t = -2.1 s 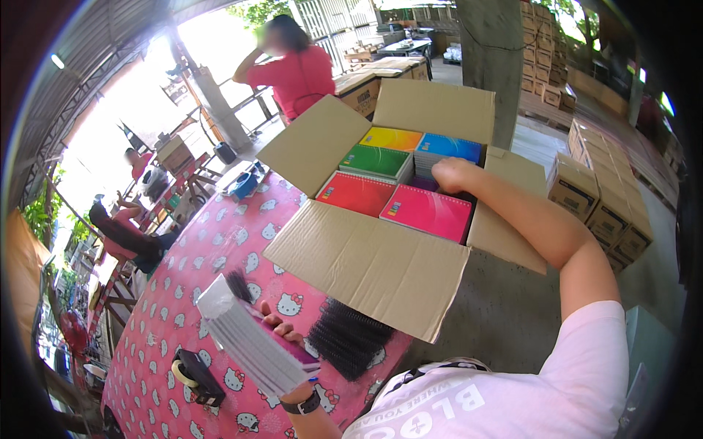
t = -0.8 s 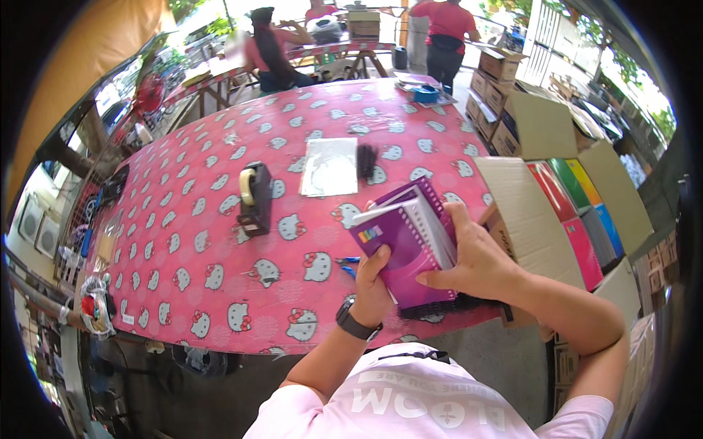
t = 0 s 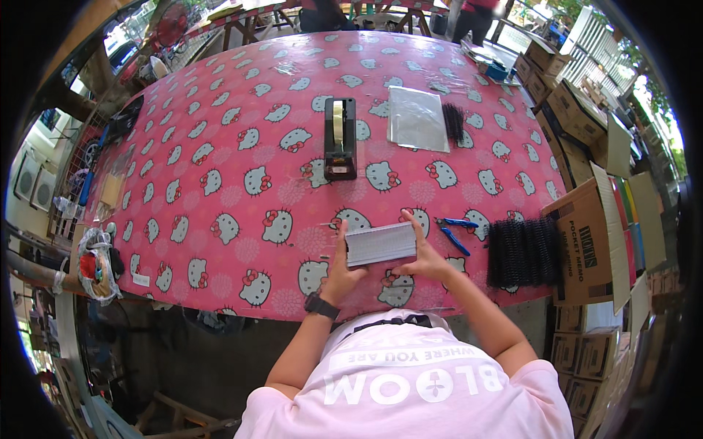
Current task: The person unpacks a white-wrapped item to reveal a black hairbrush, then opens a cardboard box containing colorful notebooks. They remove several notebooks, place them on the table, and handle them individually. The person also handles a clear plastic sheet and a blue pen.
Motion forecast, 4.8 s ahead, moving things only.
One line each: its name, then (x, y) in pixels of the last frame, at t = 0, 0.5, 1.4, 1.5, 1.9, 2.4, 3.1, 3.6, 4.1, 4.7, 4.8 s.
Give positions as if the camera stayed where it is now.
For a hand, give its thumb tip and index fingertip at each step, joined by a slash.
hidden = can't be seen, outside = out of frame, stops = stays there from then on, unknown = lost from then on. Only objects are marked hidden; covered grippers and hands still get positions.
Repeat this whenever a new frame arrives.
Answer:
stack of purple notebooks: (380, 244) (382, 243) (279, 159) (292, 159) stops
stack of pink notebooks: (637, 247) (637, 247) (637, 247) (637, 247) (637, 247) (637, 247) (637, 247) (637, 247) (637, 247) (637, 247) (625, 259)
left hand: (367, 268)/(344, 222) (362, 269)/(366, 225) (277, 170)/(279, 171) (289, 164)/(288, 169) (274, 151)/(267, 141) (228, 154)/(213, 151) (236, 195)/(223, 185) (190, 302)/(180, 298) (545, 255)/(560, 222) (628, 262)/(631, 254) (621, 266)/(617, 257)
right hand: (396, 269)/(408, 211) (390, 263)/(401, 218) (368, 222)/(367, 213) (370, 230)/(367, 224) (379, 222)/(376, 221) (384, 221)/(381, 221) (381, 214)/(378, 212) (359, 209)/(357, 188) (550, 242)/(523, 223) (622, 371)/(627, 346) (618, 381)/(624, 357)

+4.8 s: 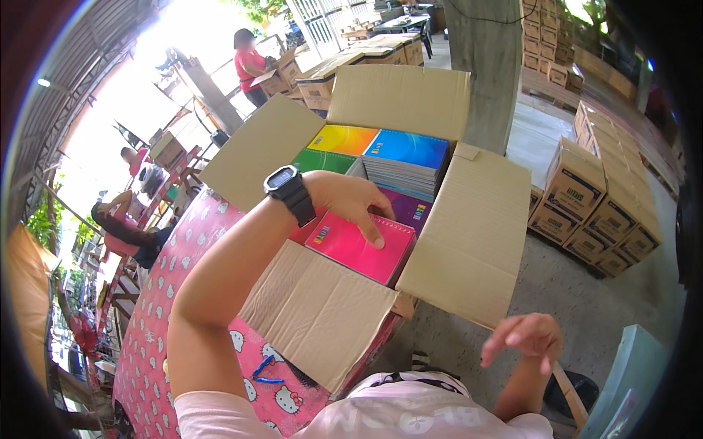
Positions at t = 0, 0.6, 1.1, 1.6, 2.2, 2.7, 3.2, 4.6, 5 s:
stack of pink notebooks: (360, 244) (372, 246) (367, 244) (367, 239) (295, 199) (203, 366) (223, 427) (226, 417) (225, 396)
left hand: (380, 245)/(387, 219) (387, 258)/(393, 233) (384, 265)/(386, 237) (374, 259)/(384, 234) (295, 198)/(319, 170) (186, 365)/(197, 350) (210, 428)/(216, 418) (243, 425)/(213, 405) (217, 396)/(219, 382)
right hand: (544, 367)/(514, 340) (587, 354)/(570, 342) (584, 356)/(561, 340) (579, 354)/(555, 338) (529, 411)/(493, 410) (240, 406)/(231, 367) (235, 409)/(235, 403) (255, 414)/(237, 384) (225, 392)/(230, 370)

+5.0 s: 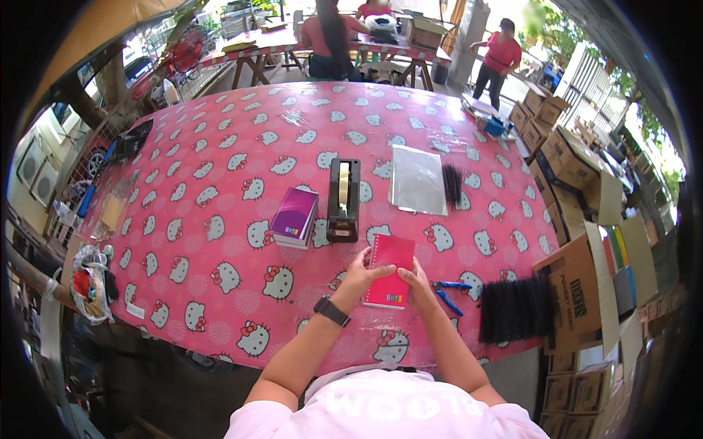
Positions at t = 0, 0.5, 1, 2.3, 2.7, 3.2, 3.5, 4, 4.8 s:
stack of pink notebooks: (389, 271) (386, 252) (358, 254) (356, 261) (363, 273) (348, 274) (234, 207) (242, 210) (282, 219)
left hand: (392, 266)/(375, 247) (367, 265)/(356, 253) (337, 254)/(338, 246) (341, 254)/(333, 249) (351, 289)/(334, 249) (335, 285)/(311, 252) (217, 209)/(218, 209) (231, 197)/(214, 194) (614, 272)/(613, 260)
right hand: (399, 270)/(401, 250) (397, 247)/(393, 242) (393, 256)/(395, 258) (375, 262)/(376, 244) (383, 287)/(383, 248) (364, 293)/(369, 246) (369, 282)/(363, 261) (422, 302)/(419, 290) (606, 357)/(614, 346)

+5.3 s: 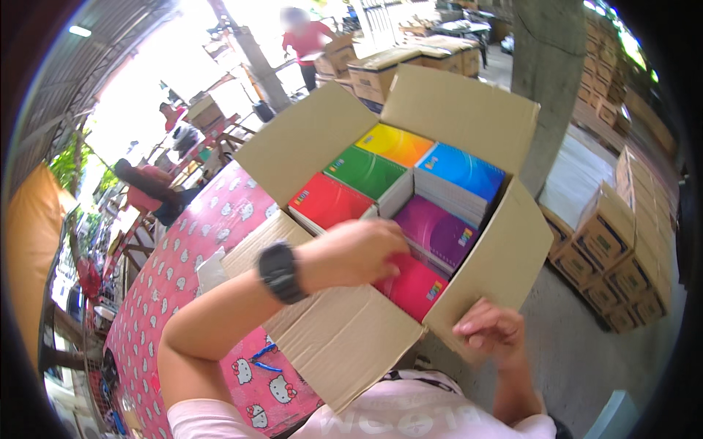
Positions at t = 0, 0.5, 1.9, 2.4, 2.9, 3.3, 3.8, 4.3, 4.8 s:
stack of pink notebooks: (413, 285) (406, 294) (394, 293) (393, 293) (393, 291) (395, 293) (394, 292) (393, 287) (348, 249)
left hand: (387, 269)/(398, 249) (387, 292)/(412, 266) (382, 308)/(422, 291) (386, 310)/(416, 301) (387, 311)/(421, 287) (389, 311)/(416, 286) (388, 311)/(421, 283) (391, 308)/(423, 286) (330, 292)/(329, 182)
right hand: (471, 345)/(466, 331) (471, 345)/(468, 340) (479, 342)/(470, 339) (483, 340)/(471, 339) (482, 337)/(474, 336) (479, 341)/(473, 336) (480, 338)/(472, 335) (479, 338)/(473, 335) (481, 320)/(475, 314)

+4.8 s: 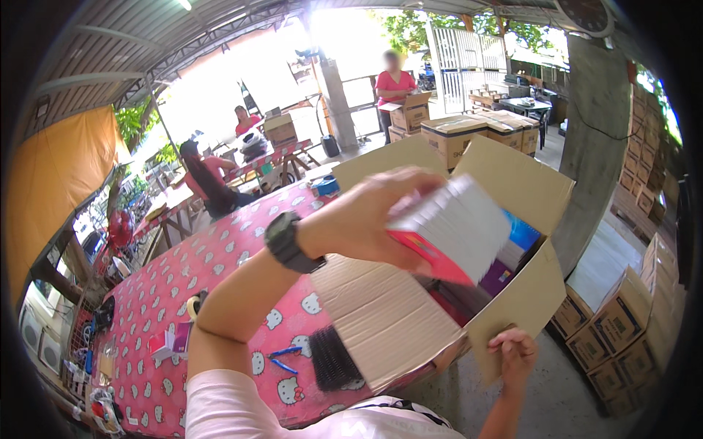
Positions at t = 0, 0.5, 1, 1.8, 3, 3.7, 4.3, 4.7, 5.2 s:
stack of pink notebooks: (450, 230) (231, 352) (205, 396) (196, 405) (219, 394) stops
left hand: (418, 271)/(437, 196) (207, 345)/(225, 335) (188, 394)/(199, 387) (180, 405)/(189, 398) (205, 401)/(212, 397) (208, 399)/(213, 397) (207, 404)/(212, 398) (211, 402)/(212, 397) (213, 401)/(213, 397)
right hand: (507, 341)/(502, 338) (253, 371)/(253, 347) (214, 390)/(223, 372) (201, 411)/(211, 386) (223, 386)/(224, 385) (228, 384)/(232, 379) (234, 377)/(235, 375) (229, 382)/(231, 379) (227, 384)/(231, 379)

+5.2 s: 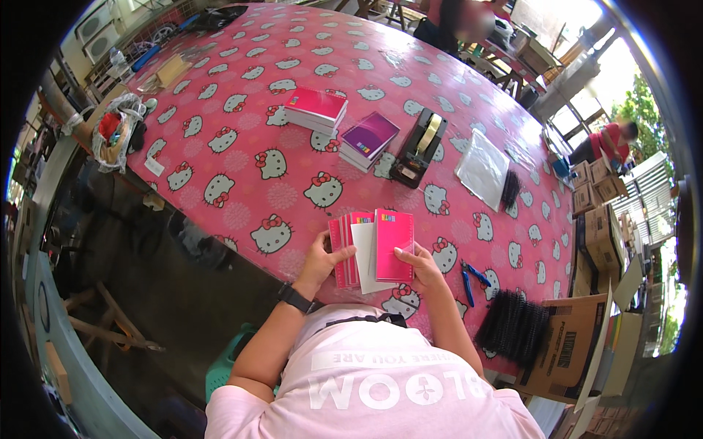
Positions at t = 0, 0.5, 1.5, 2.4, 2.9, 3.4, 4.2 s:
stack of pink notebooks: (371, 250) (372, 248) (405, 240) (367, 242) (355, 244) (351, 244) (337, 163)
left hand: (353, 249)/(338, 230) (354, 249)/(337, 230) (336, 224)/(329, 197) (352, 271)/(376, 227) (339, 271)/(349, 216) (332, 271)/(308, 205) (314, 165)/(303, 142)
right hand: (397, 249)/(395, 239) (396, 251)/(393, 240) (417, 260)/(421, 229) (387, 276)/(404, 223) (368, 270)/(381, 217) (361, 270)/(388, 214) (354, 175)/(379, 135)

